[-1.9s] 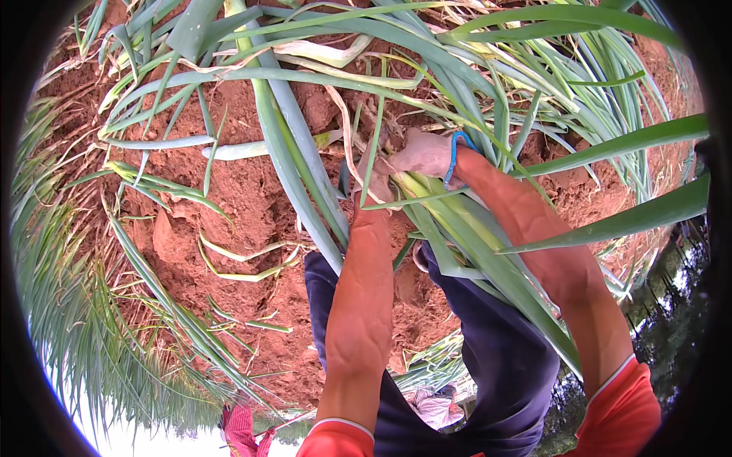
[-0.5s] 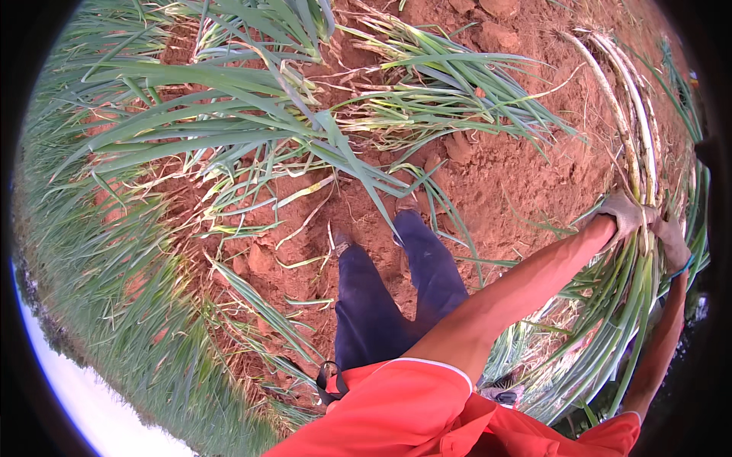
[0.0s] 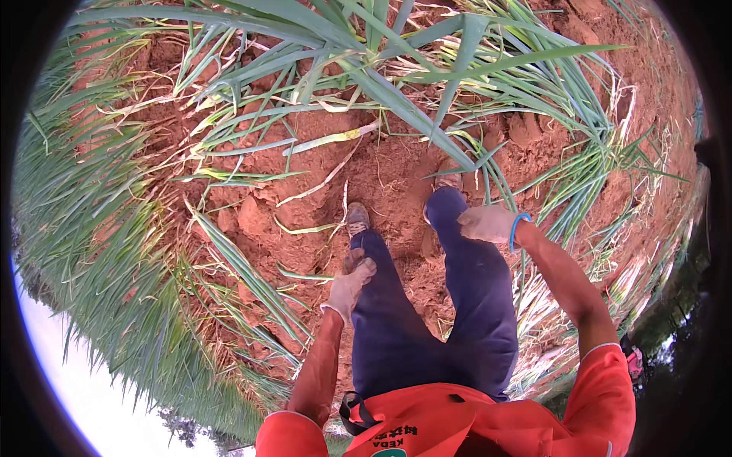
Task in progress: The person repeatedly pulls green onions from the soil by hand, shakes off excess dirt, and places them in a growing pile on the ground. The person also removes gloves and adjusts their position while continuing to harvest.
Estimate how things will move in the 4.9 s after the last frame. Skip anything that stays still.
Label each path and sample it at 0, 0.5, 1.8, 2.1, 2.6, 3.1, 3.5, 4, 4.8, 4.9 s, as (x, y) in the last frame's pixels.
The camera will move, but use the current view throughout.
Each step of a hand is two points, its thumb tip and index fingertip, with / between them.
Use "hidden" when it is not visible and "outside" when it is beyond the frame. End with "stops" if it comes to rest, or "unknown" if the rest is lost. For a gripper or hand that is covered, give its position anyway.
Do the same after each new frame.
broken white onion stalk: hidden hidden (405, 189) (537, 236) (700, 254) hidden hidden hidden hidden hidden
bunch of green onions: (355, 59) (355, 59) (355, 59) (355, 59) (355, 59) (355, 59) (355, 59) (470, 18) (476, 44) (458, 55)
left hand: (371, 265)/(364, 254) (373, 243)/(365, 233) (419, 223)/(423, 220) (548, 272)/(538, 255) (611, 302)/(610, 269) (293, 320)/(299, 317) (373, 189)/(373, 186) (403, 71)/(413, 73) (410, 138)/(407, 138) (434, 86)/(434, 95)
right hand: (469, 227)/(469, 218) (386, 129)/(381, 120) (434, 225)/(436, 209) (570, 272)/(545, 250) (680, 269)/(683, 256) (500, 248)/(495, 205) (242, 86)/(232, 59) (446, 39)/(453, 17) (388, 25)/outside (417, 25)/outside

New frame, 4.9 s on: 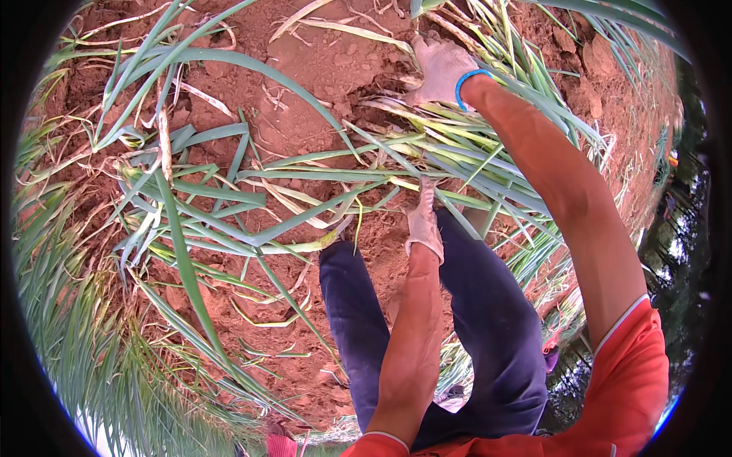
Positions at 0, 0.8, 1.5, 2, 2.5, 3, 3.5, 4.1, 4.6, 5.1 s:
bunch of green onions: (457, 135) (438, 149) (388, 198) (379, 219) (445, 281) (572, 308) (587, 219) stops
left hand: (427, 185)/(418, 180) (418, 110)/(429, 110) (381, 153)/(393, 151) (376, 181)/(392, 186) (466, 285)/(481, 284) (642, 342)/(630, 335) (391, 328)/(342, 317) (320, 383)/(327, 372) (323, 381)/(335, 371) (299, 328)/(317, 324)
right hand: (415, 91)/(428, 48) (429, 119)/(419, 119) (395, 149)/(402, 149) (395, 186)/(397, 183) (491, 291)/(485, 275) (653, 345)/(654, 322) (595, 346)/(591, 336) (598, 294)/(595, 276) (530, 209)/(491, 129) (620, 102)/(525, 17)

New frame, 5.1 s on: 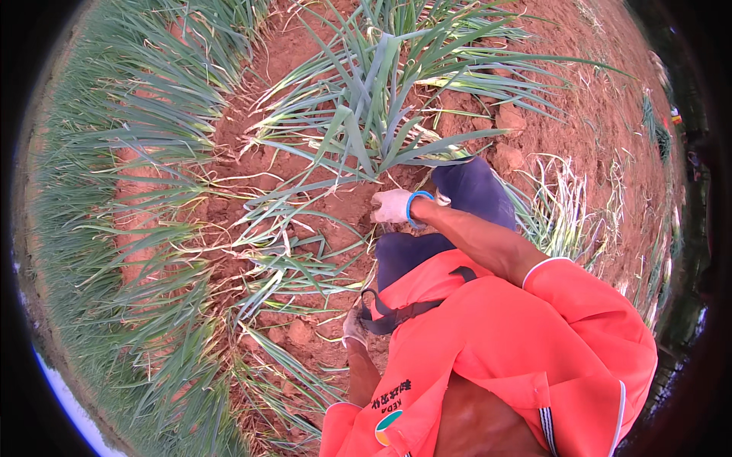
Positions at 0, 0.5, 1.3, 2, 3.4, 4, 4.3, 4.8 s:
bunch of green onions: (372, 131) (372, 131) (437, 147) (438, 147) (429, 195) (523, 190) (595, 200) (589, 209)
left hand: (354, 306)/(362, 305) (403, 354)/(408, 352) (371, 319)/(374, 319) (412, 183)/(421, 186) (401, 183)/(416, 181) (501, 179)/(509, 182) (595, 184)/(599, 190) (530, 168)/(524, 170)
right hand: (375, 218)/(376, 202) (370, 214)/(365, 208) (439, 179)/(438, 167) (429, 144)/(436, 131) (413, 183)/(418, 182) (527, 166)/(520, 167) (613, 175)/(607, 173) (620, 209)/(628, 211)

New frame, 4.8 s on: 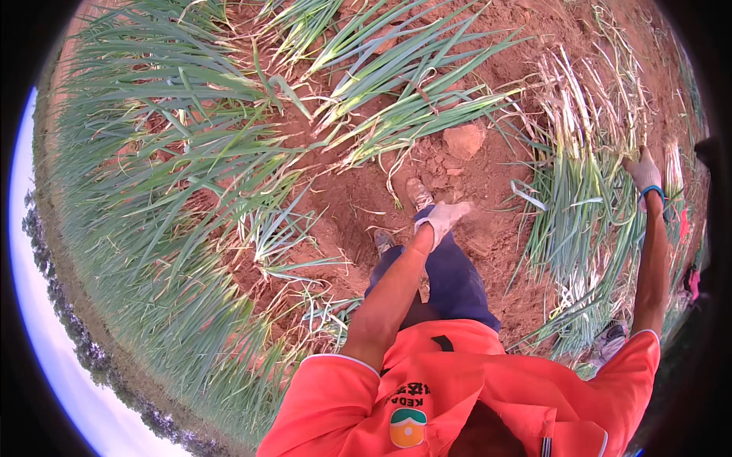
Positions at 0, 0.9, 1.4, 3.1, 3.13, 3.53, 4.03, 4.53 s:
bunch of green onions: (246, 166) (246, 166) (334, 136) (343, 156) (342, 157) (352, 145) (523, 142) (459, 135)
left hand: (468, 207)/(467, 200) (379, 288)/(386, 284) (398, 300)/(404, 298) (338, 153)/(343, 152) (339, 153)/(345, 152) (362, 149)/(370, 147) (517, 137)/(524, 136) (318, 233)/(323, 230)
right hand: (627, 159)/(642, 147) (301, 240)/(286, 229) (349, 123)/(352, 116) (349, 164)/(354, 162) (352, 165)/(357, 163) (374, 169)/(381, 163) (544, 167)/(549, 135) (362, 178)/(365, 160)

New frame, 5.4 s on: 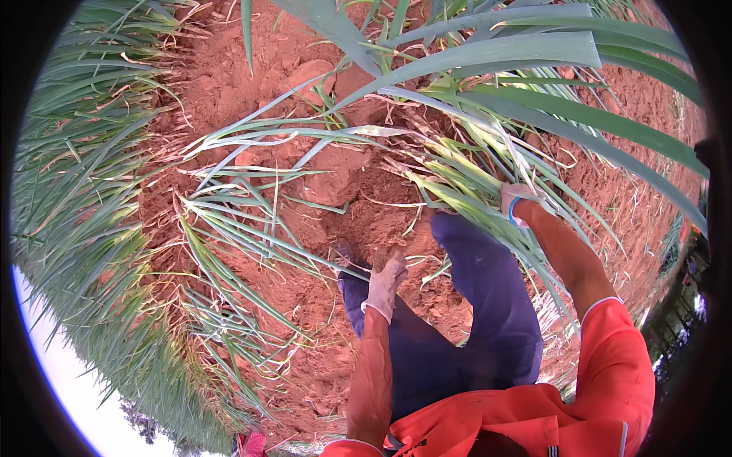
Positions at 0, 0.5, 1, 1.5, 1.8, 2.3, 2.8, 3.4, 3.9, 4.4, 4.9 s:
bunch of green onions: (480, 183) (453, 176) (438, 193) (423, 202) (481, 183) (514, 258) (549, 378) (522, 380) stops
single thin green onion: hidden hidden hidden hidden hidden hidden hidden (495, 312) (495, 312) (412, 241) (404, 253)
left hand: (389, 255)/(387, 248) (392, 171)/(412, 166) (387, 158)/(400, 153) (381, 163)/(388, 159) (450, 143)/(458, 142) (503, 217)/(507, 217) (578, 370)/(569, 374) (342, 256)/(341, 249) (270, 394)/(274, 398) (321, 391)/(334, 392) (302, 377)/(312, 378)
right hand: (502, 196)/(503, 190) (432, 158)/(439, 140) (414, 169)/(410, 162) (412, 178)/(409, 168) (462, 176)/(458, 162) (536, 251)/(524, 229) (571, 406)/(580, 384) (529, 332)/(533, 321) (409, 211)/(408, 203) (397, 241)/(399, 239) (401, 254)/(407, 262)

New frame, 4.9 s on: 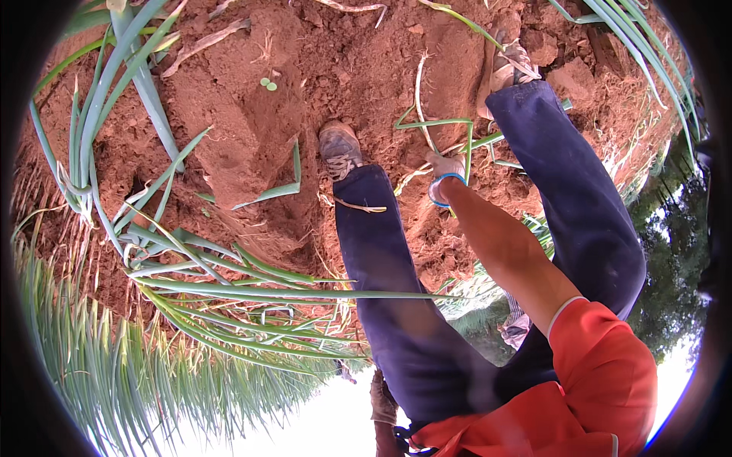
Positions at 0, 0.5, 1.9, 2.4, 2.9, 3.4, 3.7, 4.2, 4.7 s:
left hand: (377, 374)/(388, 365) (357, 377)/(368, 363) (293, 354)/(303, 355) (252, 374)/(270, 377) (209, 360)/(222, 357) outside/(426, 422) (363, 318)/(365, 295) (387, 296)/(390, 276) outside
right hand: (429, 153)/(440, 158) (416, 172)/(415, 164) (602, 291)/(605, 287) (601, 310)/(574, 303) unknown

